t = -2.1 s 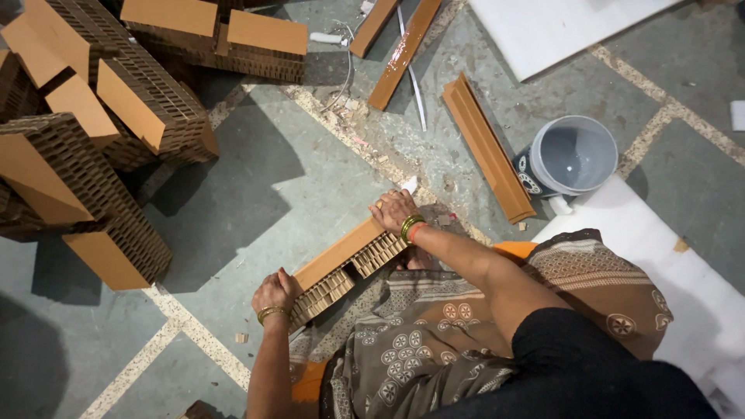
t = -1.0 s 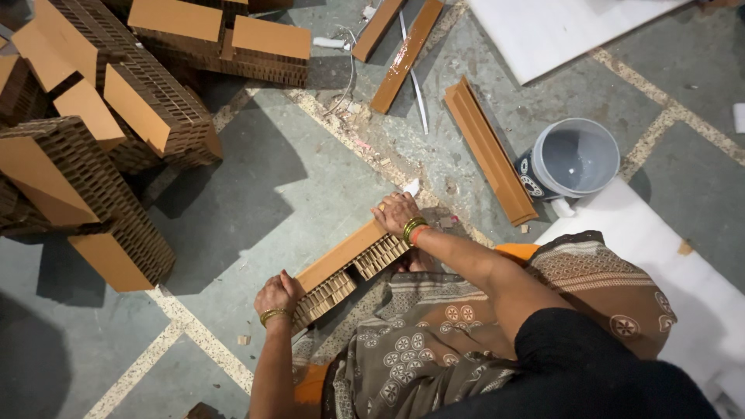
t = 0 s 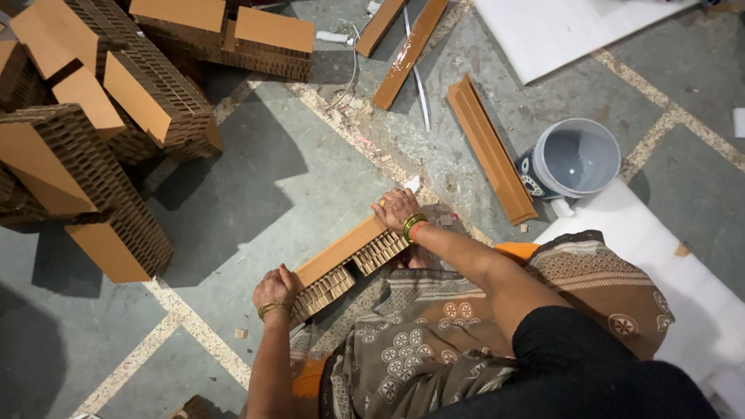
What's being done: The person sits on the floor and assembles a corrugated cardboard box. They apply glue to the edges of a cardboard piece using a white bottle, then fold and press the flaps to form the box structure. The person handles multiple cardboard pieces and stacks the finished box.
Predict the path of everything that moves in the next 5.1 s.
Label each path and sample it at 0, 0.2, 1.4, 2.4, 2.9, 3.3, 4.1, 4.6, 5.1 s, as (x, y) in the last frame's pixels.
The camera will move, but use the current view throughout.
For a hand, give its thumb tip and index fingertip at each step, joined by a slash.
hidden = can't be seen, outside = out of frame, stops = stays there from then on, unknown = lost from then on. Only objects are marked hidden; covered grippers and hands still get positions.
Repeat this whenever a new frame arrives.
left hand: (282, 268)/(283, 273) (283, 267)/(283, 274) (282, 268)/(281, 274) (281, 266)/(282, 274) (283, 266)/(282, 274) (282, 266)/(282, 274) (283, 266)/(283, 276) (282, 271)/(281, 280) (313, 240)/(315, 242)
right hand: (373, 208)/(386, 208) (373, 208)/(385, 210) (373, 207)/(383, 210) (373, 206)/(383, 210) (373, 207)/(384, 210) (373, 206)/(384, 209) (374, 207)/(385, 210) (375, 212)/(384, 214) (333, 241)/(342, 239)

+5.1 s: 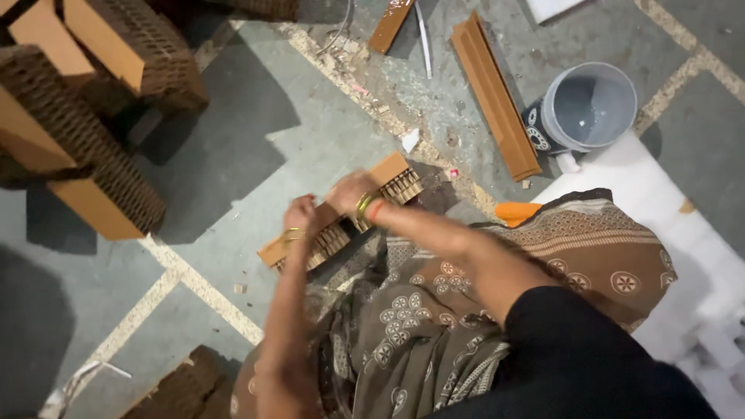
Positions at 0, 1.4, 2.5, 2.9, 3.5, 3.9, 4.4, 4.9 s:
honeycomb cardboard block with brown edge strip: (341, 216) (343, 220) (332, 234) (337, 233) (345, 235) (341, 226) (345, 233) (347, 224)
left hand: (310, 195)/(313, 197) (338, 228)/(323, 204) (358, 188)/(351, 194) (361, 184)/(356, 194) (295, 238)/(290, 251) (293, 230)/(292, 243) (282, 245)/(280, 252) (283, 244)/(285, 253)
right hand: (331, 195)/(341, 193) (391, 189)/(371, 174) (351, 180)/(362, 179) (358, 179)/(371, 181) (327, 209)/(348, 206) (326, 203)/(346, 198) (296, 246)/(311, 236) (299, 245)/(313, 233)

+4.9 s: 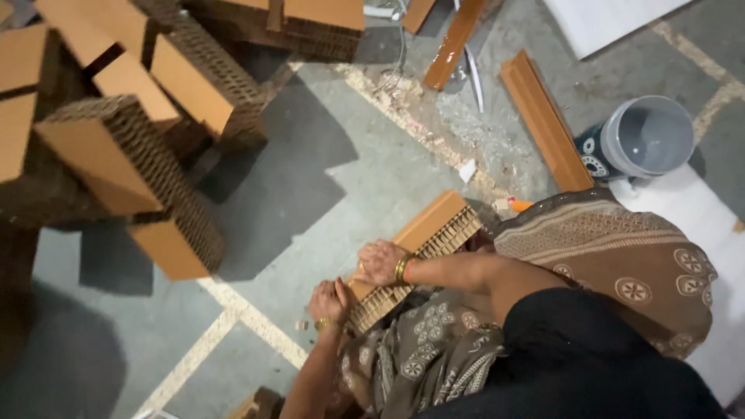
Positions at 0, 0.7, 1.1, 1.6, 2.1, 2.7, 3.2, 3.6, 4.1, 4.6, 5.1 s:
honeycomb cardboard block with brown edge strip: (403, 262) (402, 266) (398, 263) (395, 270) (393, 264) (398, 271) (396, 271) (392, 275) (395, 269) (398, 270) (392, 271)
left hand: (338, 284)/(338, 293) (347, 284)/(344, 289) (347, 281)/(344, 281) (383, 254)/(378, 257) (381, 250)/(377, 255) (338, 292)/(336, 300) (334, 290)/(332, 300) (361, 285)/(355, 281) (363, 280)/(355, 276) (343, 275)/(345, 273) (325, 286)/(328, 290)
right hand: (357, 285)/(368, 271) (416, 211)/(429, 207) (416, 210)/(427, 208) (387, 248)/(397, 246) (383, 242)/(393, 242) (419, 208)/(431, 207) (417, 208)/(426, 205) (386, 244)/(396, 240) (373, 263)/(383, 257) (391, 239)/(400, 233) (418, 215)/(422, 214)

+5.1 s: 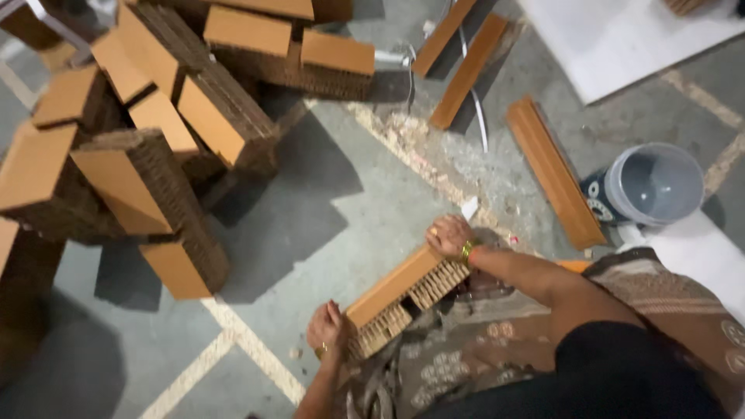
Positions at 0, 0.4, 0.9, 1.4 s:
left hand: (331, 304)/(334, 308) (331, 300)/(337, 302) (323, 300)/(330, 301) (317, 301)/(322, 300)
right hand: (428, 238)/(432, 238) (424, 234)/(432, 235) (399, 255)/(403, 252) (396, 255)/(403, 252)

